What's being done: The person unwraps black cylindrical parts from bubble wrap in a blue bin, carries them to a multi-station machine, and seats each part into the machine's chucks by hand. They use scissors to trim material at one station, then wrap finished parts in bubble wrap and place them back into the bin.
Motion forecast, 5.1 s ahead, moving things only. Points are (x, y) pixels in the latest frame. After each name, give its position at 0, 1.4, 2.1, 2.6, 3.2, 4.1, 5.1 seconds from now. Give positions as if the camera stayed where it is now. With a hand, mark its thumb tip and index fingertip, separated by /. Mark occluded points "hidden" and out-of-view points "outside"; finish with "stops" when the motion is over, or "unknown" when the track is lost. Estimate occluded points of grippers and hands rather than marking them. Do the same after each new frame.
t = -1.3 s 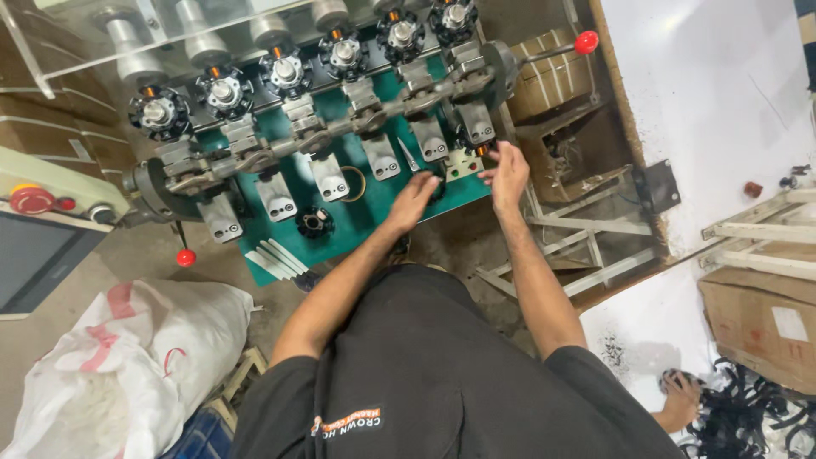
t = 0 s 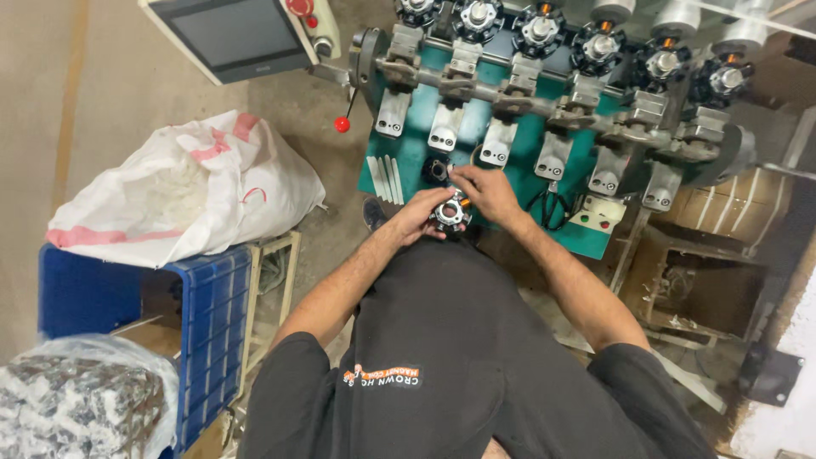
black stator with copper coil: (450, 213) (368, 175) (357, 184) (411, 168) (423, 201) (562, 300) outside
black round stator: (437, 170) (437, 170) (437, 170) (437, 170) (437, 170) (536, 309) outside
white tape strip: (396, 181) (396, 181) (393, 186) (433, 174) (428, 212) (542, 291) hidden
left hand: (450, 189)/(459, 199) (379, 180)/(380, 176) (384, 200)/(375, 177) (429, 185)/(432, 157) (433, 204)/(431, 189) (494, 247)/(496, 244) (412, 220)/(399, 227)
right hand: (456, 180)/(455, 173) (402, 209)/(402, 211) (407, 196)/(417, 205) (448, 181)/(447, 166) (428, 206)/(434, 203) (550, 293)/(537, 284) (704, 351)/(698, 341)

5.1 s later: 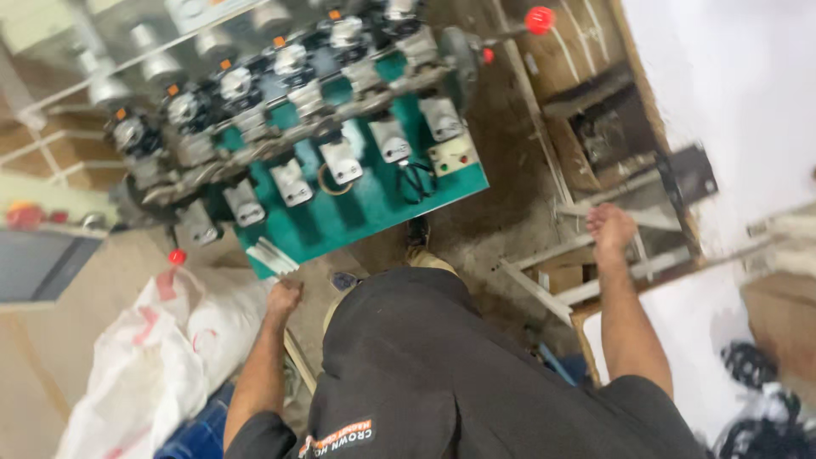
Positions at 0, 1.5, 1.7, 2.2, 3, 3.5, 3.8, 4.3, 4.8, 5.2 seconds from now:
left hand: (310, 273)/(308, 285) outside outside outside outside/(226, 456) (201, 458)/(207, 452) outside outside outside outside
right hand: (607, 194)/(599, 189) (190, 444)/(200, 438) outside/(183, 454) outside outside (187, 454)/(191, 448) outside outside/(149, 454) outside outside

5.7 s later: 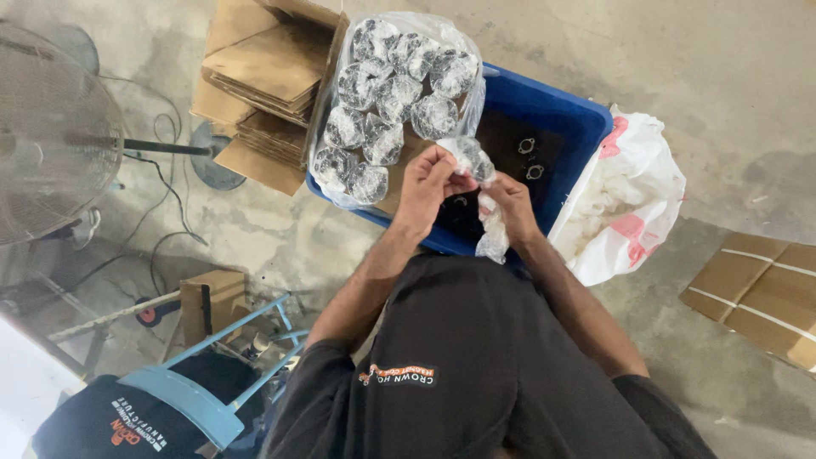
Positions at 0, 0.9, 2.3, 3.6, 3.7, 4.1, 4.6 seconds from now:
clear bubble wrap pouch: (492, 227) (513, 230) (518, 250) hidden hidden (538, 254) (514, 203)
bubble-wrapped black part: (453, 71) (453, 71) (457, 72) (514, 218) (518, 222) hidden hidden
bubble-wrapped black part: (411, 56) (411, 56) (411, 56) (413, 57) (417, 55) (423, 54) (476, 133)
left hand: (452, 161)/(455, 170) (450, 113)/(440, 118) (459, 87)/(451, 87) (417, 70)/(410, 73) (423, 57)/(411, 58) (424, 63)/(413, 59) (450, 106)/(455, 112)
right hand: (484, 183)/(475, 179) (508, 186)/(504, 196) (503, 223)/(507, 217) (515, 227)/(521, 221) (538, 202)/(547, 202) (529, 229)/(530, 222) (530, 152)/(525, 167)

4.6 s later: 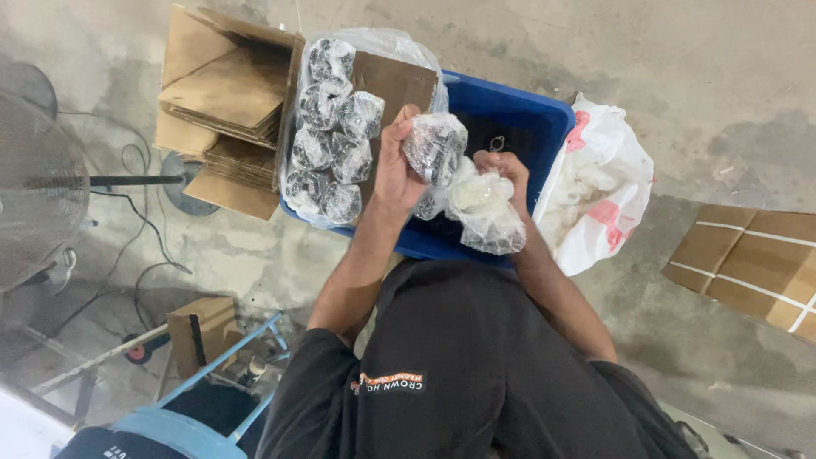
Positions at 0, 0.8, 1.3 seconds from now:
clear bubble wrap pouch: (485, 208) (487, 239) (514, 226)
bubble-wrapped black part: (435, 147) (459, 207) (494, 187)
left hand: (407, 122)/(413, 127) (440, 212)/(432, 210) (389, 109)/(371, 93)
right hand: (494, 157)/(491, 172) (482, 202)/(478, 206) (521, 195)/(517, 197)

